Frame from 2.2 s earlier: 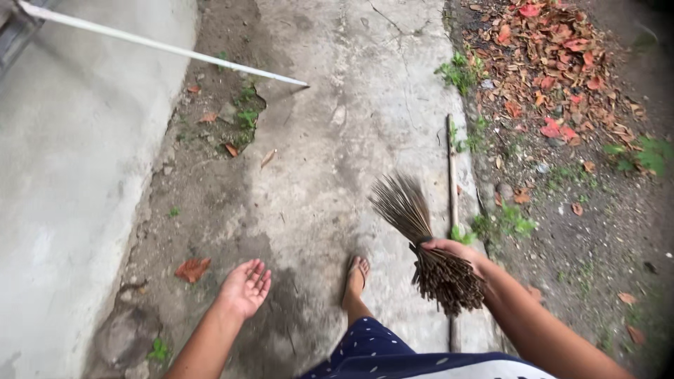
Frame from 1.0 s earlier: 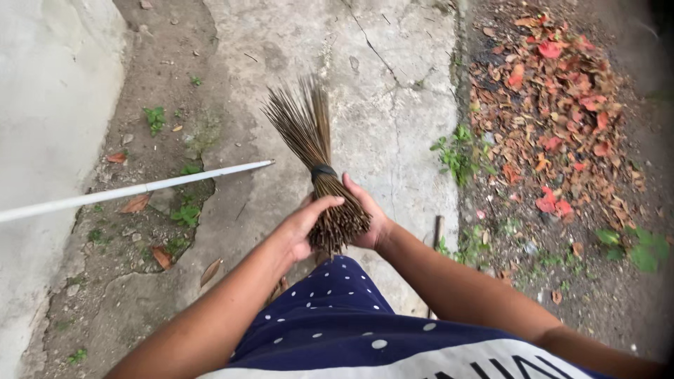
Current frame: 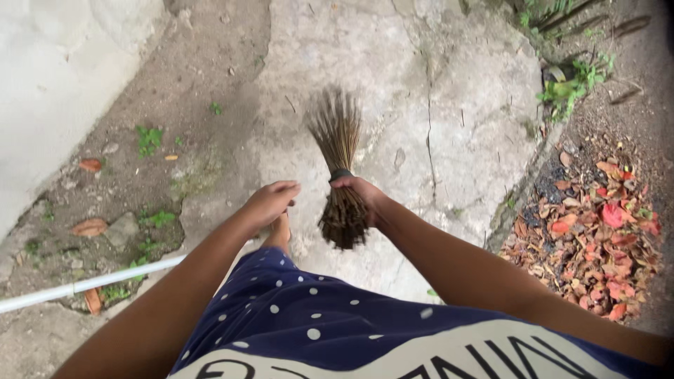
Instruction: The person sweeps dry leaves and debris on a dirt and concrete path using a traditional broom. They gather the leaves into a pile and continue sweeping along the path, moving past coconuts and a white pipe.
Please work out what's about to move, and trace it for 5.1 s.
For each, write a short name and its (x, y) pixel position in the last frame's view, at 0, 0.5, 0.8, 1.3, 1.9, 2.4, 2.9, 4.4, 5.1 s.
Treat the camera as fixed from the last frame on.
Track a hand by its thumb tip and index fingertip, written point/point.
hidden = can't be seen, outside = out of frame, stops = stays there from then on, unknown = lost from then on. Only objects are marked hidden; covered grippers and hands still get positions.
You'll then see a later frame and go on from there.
stick broom: (341, 177) (368, 47) outside (299, 39) (316, 15) (222, 57) (152, 171) (27, 183) (50, 140)
long white pipe: (93, 282) (93, 282) (93, 282) (93, 282) (93, 282) (93, 282) (93, 282) (82, 278) (28, 278)
left hand: (300, 186)/(298, 185) (266, 68)/(271, 78) (271, 33)/(276, 36) (304, 73)/(307, 77) (268, 118)/(269, 118) (225, 181)/(227, 178) (219, 226)/(220, 221) (19, 284)/(18, 313) (77, 257)/(82, 266)
right hand: (336, 180)/(332, 191) (362, 51)/(364, 70) outside/(375, 1) (307, 30)/(313, 46) (303, 23)/(304, 31) (226, 55)/(238, 71) (150, 165)/(163, 167) (36, 170)/(55, 171) (59, 136)/(81, 134)

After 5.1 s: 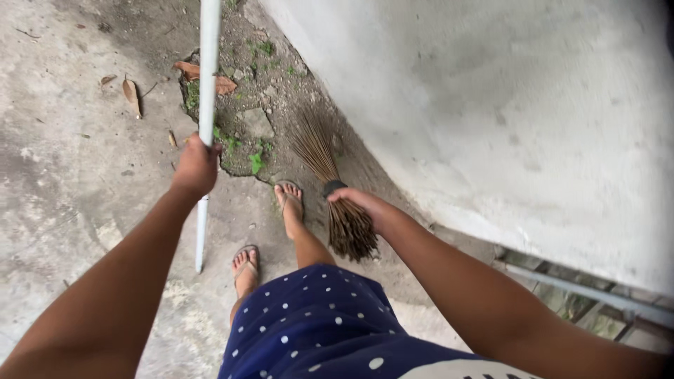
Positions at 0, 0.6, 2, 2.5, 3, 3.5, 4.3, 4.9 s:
stick broom: (334, 189) (392, 302) (236, 199) (233, 134) (73, 108) (48, 30) (42, 160) outside
long white pipe: (207, 116) (393, 184) (364, 181) (364, 181) hidden hidden hidden hidden
left hand: (219, 148)/(208, 146) (398, 173)/(388, 154) (188, 302)/(187, 294) (121, 257)/(126, 251) (145, 227)/(149, 222) (187, 274)/(188, 267) (243, 305)/(243, 297) (283, 370)/(283, 359)
right hand: (334, 202)/(333, 212) (383, 309)/(377, 314) (219, 184)/(221, 198) (233, 132)/(228, 147) (92, 119)/(116, 126) (22, 13)/(37, 28) (77, 162)/(86, 149) outside

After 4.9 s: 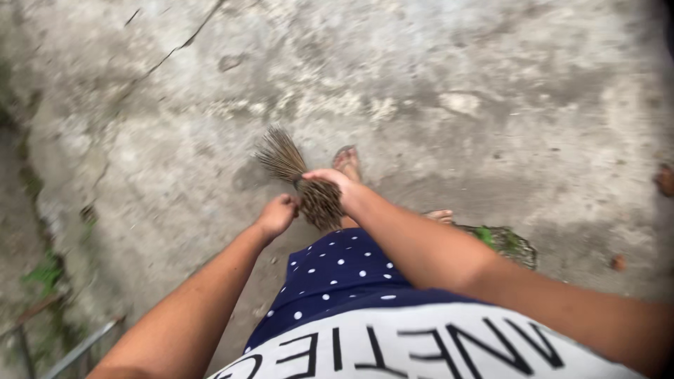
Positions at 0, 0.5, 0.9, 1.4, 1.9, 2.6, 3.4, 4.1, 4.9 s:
stick broom: (302, 182) (509, 106) (300, 91) outside outside outside outside outside outside
left hand: (294, 205)/(300, 206) (281, 199)/(288, 198) (305, 155)/(310, 154) (406, 66)/(412, 68) (394, 5)/(396, 11) outside outside outside outside
right hand: (312, 172)/(310, 179) (522, 98)/(509, 97) (314, 80)/(311, 93) outside outside outside outside outside outside

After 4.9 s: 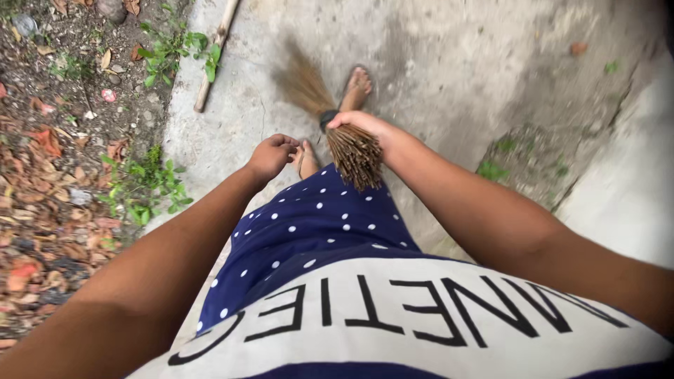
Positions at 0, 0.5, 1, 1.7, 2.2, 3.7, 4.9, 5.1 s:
stick broom: (330, 120) (468, 120) (579, 102) (550, 189) outside outside outside outside
left hand: (292, 147)/(297, 146) (309, 165)/(311, 164) (422, 137)/(422, 136) (534, 22)/(537, 20) outside outside outside outside
right hand: (337, 119)/(333, 131) (445, 131)/(443, 134) (548, 101)/(537, 108) (568, 172)/(555, 168) outside outside outside outside

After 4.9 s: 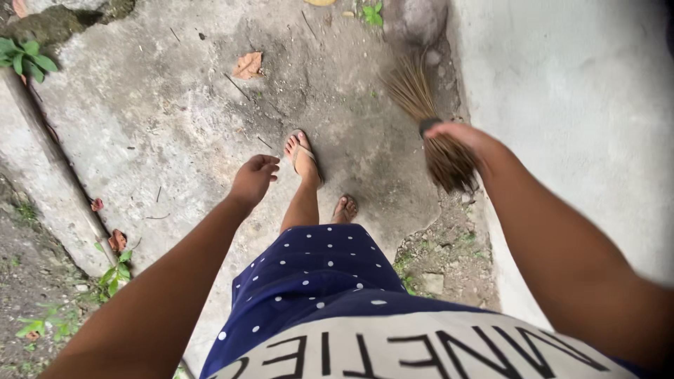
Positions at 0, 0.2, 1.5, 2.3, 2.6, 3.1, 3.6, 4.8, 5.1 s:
stick broom: (431, 127) (447, 160) (286, 63) (217, 15) outside (163, 79) (128, 236) (14, 314) outside
left hand: (268, 163)/(274, 160) (263, 158)/(269, 154) (239, 121)/(244, 116) (262, 146)/(267, 140) (267, 173)/(267, 166) (220, 198)/(227, 192) (249, 274)/(249, 265) (171, 302)/(176, 292) (98, 277)/(105, 265)
right hand: (428, 136)/(433, 141) (455, 171)/(446, 174) (290, 50)/(291, 55) outside outside (151, 66)/(172, 61) (127, 241)/(149, 232) outside/(9, 330) outside

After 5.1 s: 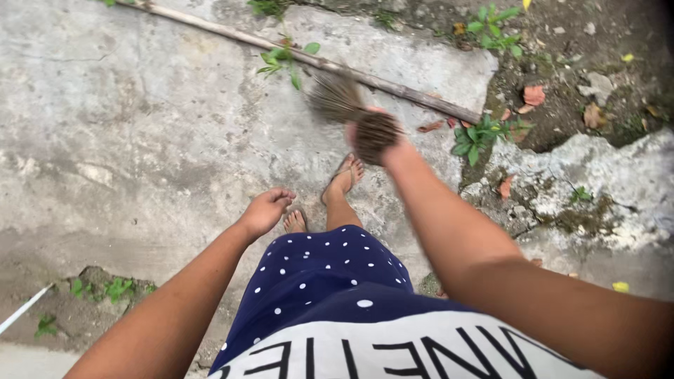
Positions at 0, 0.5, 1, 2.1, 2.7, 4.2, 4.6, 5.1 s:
stick broom: (360, 121) (450, 125) (579, 157) (488, 137) (552, 166) (561, 193) (562, 238) (536, 262)
left hand: (287, 202)/(293, 201) (305, 155)/(309, 155) (332, 76)/(335, 82) (420, 143)/(415, 148) (380, 122)/(378, 126) (387, 107)/(385, 112) (417, 142)/(413, 146) (453, 195)/(449, 198)
right hand: (373, 104)/(371, 113) (441, 118)/(428, 123) (575, 140)/(564, 131) (498, 129)/(480, 130) (550, 161)/(532, 164) (548, 175)/(542, 176) (557, 233)/(545, 229) (542, 265)/(533, 251)

